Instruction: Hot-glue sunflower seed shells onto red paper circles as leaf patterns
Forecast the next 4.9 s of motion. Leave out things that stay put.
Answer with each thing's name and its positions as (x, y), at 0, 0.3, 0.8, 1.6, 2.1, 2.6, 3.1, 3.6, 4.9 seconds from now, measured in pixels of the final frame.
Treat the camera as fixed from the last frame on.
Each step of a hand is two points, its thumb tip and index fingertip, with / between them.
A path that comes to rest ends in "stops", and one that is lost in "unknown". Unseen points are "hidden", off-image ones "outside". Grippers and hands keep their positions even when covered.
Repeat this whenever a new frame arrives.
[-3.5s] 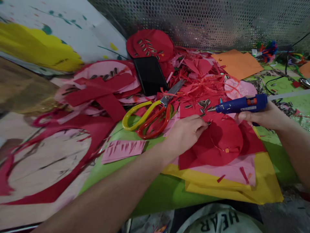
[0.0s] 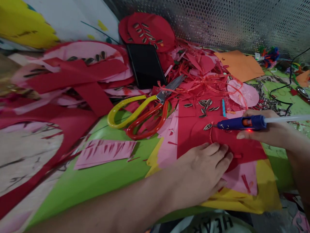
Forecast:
blue hot glue gun: (245, 123) (247, 124) (248, 125) (248, 125) (253, 126) (254, 127) stops
left hand: (228, 182)/(233, 159) (228, 181)/(231, 157) (227, 181)/(231, 157) (215, 150)/(217, 147) (206, 127)/(207, 128) (200, 125)/(208, 123) (199, 123)/(207, 122) (195, 126)/(203, 128) (203, 125)/(201, 128)

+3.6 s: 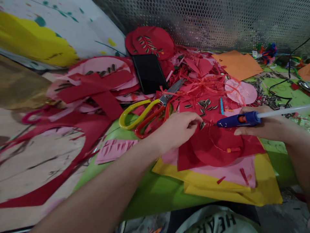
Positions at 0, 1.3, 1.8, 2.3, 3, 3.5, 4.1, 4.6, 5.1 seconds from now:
blue hot glue gun: (241, 120) (242, 120) (243, 120) (263, 92) (264, 88) stops
striped sunflower seed shell: (202, 126) (208, 123) (208, 126) (208, 126) (209, 125) (211, 122) (222, 126) (221, 126) (228, 115)
left hand: (194, 125)/(203, 126) (202, 124)/(202, 127) (205, 129)/(202, 134) (205, 129)/(203, 134) (205, 127)/(204, 133) (209, 125)/(206, 131) (216, 129)/(216, 137) (218, 129)/(217, 139) (223, 147)/(224, 145)
right hand: (234, 134)/(237, 126) (234, 133)/(241, 127) (234, 133)/(239, 126) (249, 99)/(254, 98) (255, 93)/(256, 92) unknown

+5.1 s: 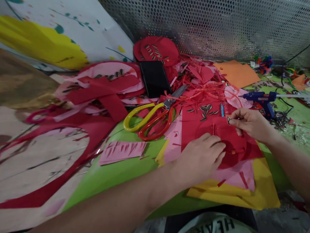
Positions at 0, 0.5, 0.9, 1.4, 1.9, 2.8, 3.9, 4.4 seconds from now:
striped sunflower seed shell: (229, 120) (219, 127) (217, 128) stops
striped sunflower seed shell: hidden hidden hidden hidden hidden hidden (205, 116) (219, 130)
left hand: (223, 151)/(224, 148) (219, 160)/(221, 154) (218, 161)/(221, 156) (217, 160)/(221, 153) (217, 161)/(222, 153) (208, 133)/(207, 133) (201, 116)/(201, 114) (217, 132)/(216, 128)
right hand: (227, 123)/(231, 123) (222, 129)/(222, 131) (221, 128)/(218, 131) (220, 129)/(216, 131) (220, 130)/(216, 132) (226, 130)/(221, 131) (229, 122)/(225, 122) (221, 130)/(219, 129)

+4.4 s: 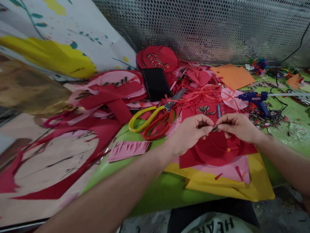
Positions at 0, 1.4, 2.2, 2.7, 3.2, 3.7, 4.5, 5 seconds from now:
blue hot glue gun: (255, 97) (255, 97) (255, 97) (255, 97) (260, 93) (264, 89) (231, 123) (229, 123)
striped sunflower seed shell: (215, 128) hidden (201, 120) (206, 130) (205, 133) (204, 131) hidden hidden
left hand: (213, 130)/(212, 127) (207, 109)/(209, 109) (198, 121)/(201, 122) (202, 130)/(205, 133) (201, 133)/(203, 136) (198, 131)/(198, 136) (197, 134)/(195, 138) (196, 135)/(195, 138)
right hand: (216, 128)/(215, 127) (227, 116)/(224, 118) (242, 117)/(247, 120) (242, 120)/(244, 123) unknown

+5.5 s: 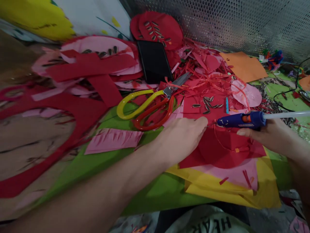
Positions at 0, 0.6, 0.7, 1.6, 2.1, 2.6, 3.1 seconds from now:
blue hot glue gun: (244, 120) (244, 120) (244, 120) (263, 107) (265, 109) stops
left hand: (200, 129)/(198, 132) (201, 128)/(198, 131) (201, 128)/(198, 131) (202, 128)/(201, 131) (201, 130)/(206, 130) (203, 131)/(207, 129) (201, 131)/(209, 128)
right hand: (237, 131)/(238, 128) (237, 131)/(238, 127) (237, 131)/(238, 127) (251, 116)/(256, 123) (249, 118)/(255, 126) stops

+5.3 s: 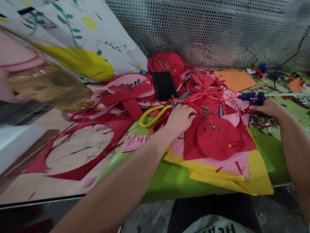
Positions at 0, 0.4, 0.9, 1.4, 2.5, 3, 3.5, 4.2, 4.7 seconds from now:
striped sunflower seed shell: hidden hidden (201, 115) (211, 121) (215, 126) (216, 128) (218, 128) (213, 124) (210, 122)
left hand: (193, 115)/(196, 115) (193, 116)/(193, 116) (198, 116)/(199, 115) (207, 122)/(210, 122) (216, 127)/(214, 136) (214, 129)/(210, 139) (217, 128)/(212, 139) (211, 124)/(213, 129) (208, 122)/(209, 125)

